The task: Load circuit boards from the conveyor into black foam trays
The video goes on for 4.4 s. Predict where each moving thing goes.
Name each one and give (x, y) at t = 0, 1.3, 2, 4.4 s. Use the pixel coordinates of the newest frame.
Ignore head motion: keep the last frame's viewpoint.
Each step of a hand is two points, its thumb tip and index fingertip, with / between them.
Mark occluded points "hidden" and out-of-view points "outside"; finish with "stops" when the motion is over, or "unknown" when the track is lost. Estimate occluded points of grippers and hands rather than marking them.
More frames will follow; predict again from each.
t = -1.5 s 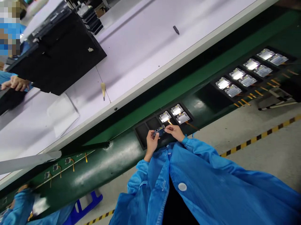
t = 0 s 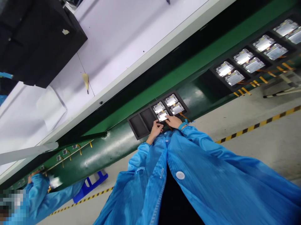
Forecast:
circuit board with orange ribbon: (80, 145) (80, 145) (80, 145) (112, 143)
left hand: (163, 126)/(159, 120) (153, 129)/(151, 128) (118, 144)/(117, 144) (119, 140)/(121, 141)
right hand: (166, 121)/(164, 118) (163, 121)/(162, 115) (164, 119)/(163, 114) (134, 132)/(134, 132)

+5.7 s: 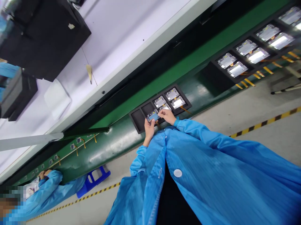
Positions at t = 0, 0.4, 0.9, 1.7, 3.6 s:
circuit board with orange ribbon: (152, 117) (148, 114) (149, 111) (149, 110) (150, 109)
left hand: (154, 118)/(152, 117) (147, 115)/(145, 116) (150, 114)/(144, 111) (152, 115)/(144, 110) (139, 122)/(138, 124)
right hand: (156, 114)/(159, 116) (166, 107)/(168, 106) (186, 104)/(187, 102) (185, 102)/(186, 100) (183, 101)/(184, 103)

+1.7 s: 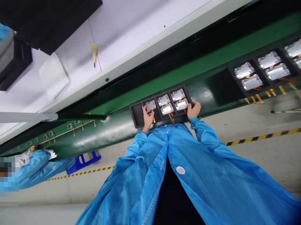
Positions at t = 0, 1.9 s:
left hand: (153, 112)/(146, 105) (138, 116)/(137, 118)

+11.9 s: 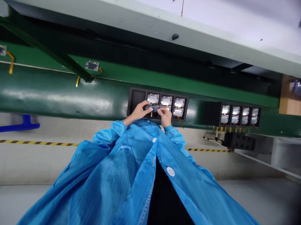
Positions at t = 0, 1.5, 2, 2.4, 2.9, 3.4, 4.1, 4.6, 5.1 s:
circuit board with orange ribbon: (92, 65) (92, 65) (92, 65) (92, 65) (106, 66) (119, 74) (147, 102) (145, 103) (139, 96)
left hand: (153, 109)/(151, 106) (153, 112)/(153, 114) (154, 118)/(152, 118) (111, 82)/(110, 79) (112, 72)/(102, 67) (123, 77)/(119, 80) (146, 104)/(142, 105) (144, 104)/(141, 103) (139, 99)/(136, 98)
right hand: (157, 109)/(159, 110) (154, 119)/(155, 118) (153, 116)/(154, 115) (152, 116)/(153, 116) (154, 115)/(154, 116) (153, 103)/(152, 105) (150, 105)/(151, 107) (147, 103)/(148, 107) (149, 108)/(149, 111)

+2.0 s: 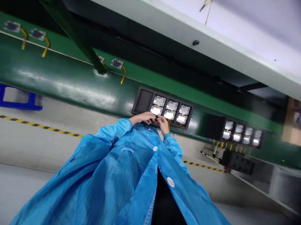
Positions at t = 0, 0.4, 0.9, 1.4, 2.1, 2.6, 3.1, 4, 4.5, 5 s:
circuit board with orange ribbon: (117, 64) (117, 64) (121, 64) (134, 73) (154, 102) (151, 102) (146, 95) stops
circuit board with orange ribbon: (101, 59) (101, 59) (101, 59) (101, 59) (101, 59) (101, 59) (101, 59) (101, 59) (121, 63) (134, 75)
left hand: (157, 119)/(156, 119) (123, 77)/(122, 75) (125, 68)/(116, 63) (135, 75)/(131, 76) (153, 104)/(148, 103) (151, 103)/(148, 102) (146, 98)/(144, 97) (138, 94)/(139, 90) (123, 70)/(116, 63) unknown
right hand: (157, 117)/(158, 117) (156, 116)/(157, 118) (158, 116)/(158, 118) (160, 104)/(158, 106) (157, 105)/(157, 108) (154, 103)/(154, 108) (155, 108)/(153, 111) (158, 114)/(157, 116) (161, 111)/(159, 115) (158, 110)/(157, 111)

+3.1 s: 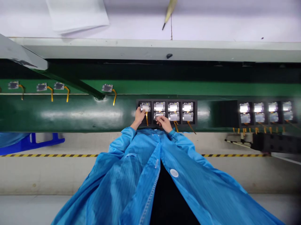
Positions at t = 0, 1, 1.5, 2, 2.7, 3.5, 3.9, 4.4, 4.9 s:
circuit board with orange ribbon: (108, 88) (108, 88) (114, 86) (128, 95) (153, 111) (154, 115) (147, 113) (144, 116) (144, 116)
left hand: (146, 109)/(144, 108) (138, 107)/(138, 103) (118, 90)/(111, 87) unknown
right hand: (157, 117)/(157, 119) (162, 120)/(162, 122) (164, 118)/(163, 120) (161, 117)/(161, 118) (158, 112)/(159, 110) (158, 115)/(159, 116) (154, 116)/(154, 116) (172, 119)/(172, 120) (196, 118)/(192, 121)

